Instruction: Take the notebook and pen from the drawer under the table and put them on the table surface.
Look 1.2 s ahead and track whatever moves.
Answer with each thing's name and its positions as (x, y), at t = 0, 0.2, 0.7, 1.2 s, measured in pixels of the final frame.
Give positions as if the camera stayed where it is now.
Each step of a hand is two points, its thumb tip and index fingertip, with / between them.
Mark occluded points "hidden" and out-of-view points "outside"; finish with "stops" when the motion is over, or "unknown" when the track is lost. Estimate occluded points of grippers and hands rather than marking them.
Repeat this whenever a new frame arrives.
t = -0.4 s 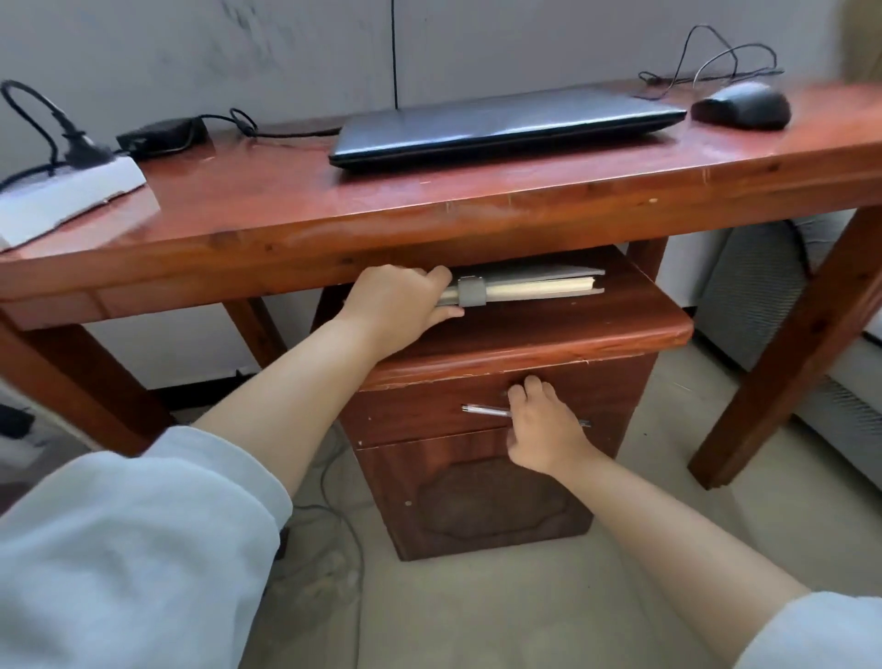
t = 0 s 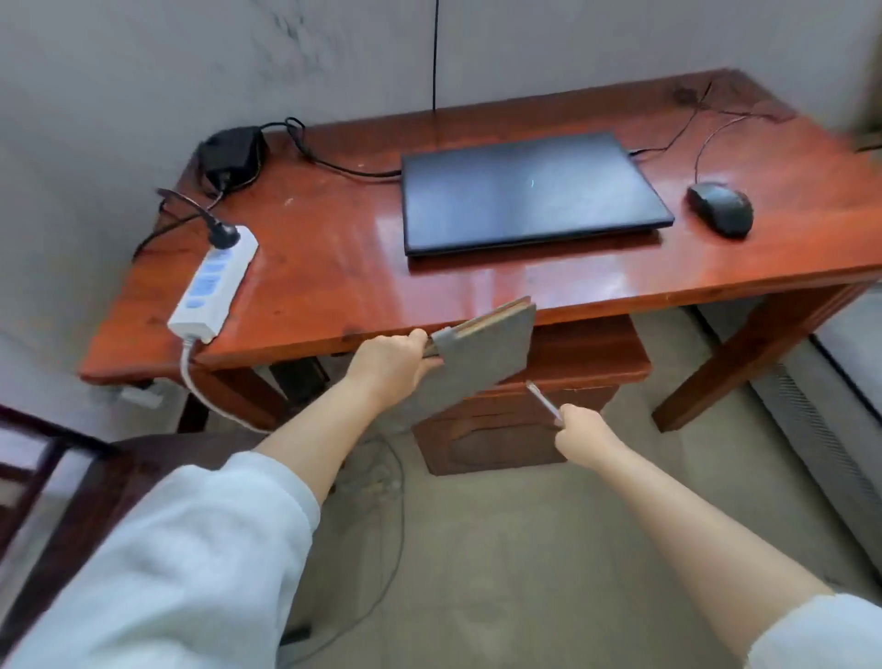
gray notebook: (462, 361) (394, 318) (241, 155) (294, 231)
silver and black pen: (557, 412) (533, 346) (441, 209) (428, 203)
left hand: (440, 354)/(415, 341) (360, 298)/(329, 295) (226, 176)/(197, 167) (338, 233)/(325, 225)
right hand: (568, 431)/(563, 430) (539, 362)/(522, 359) (432, 208)/(429, 217) (419, 207)/(429, 207)

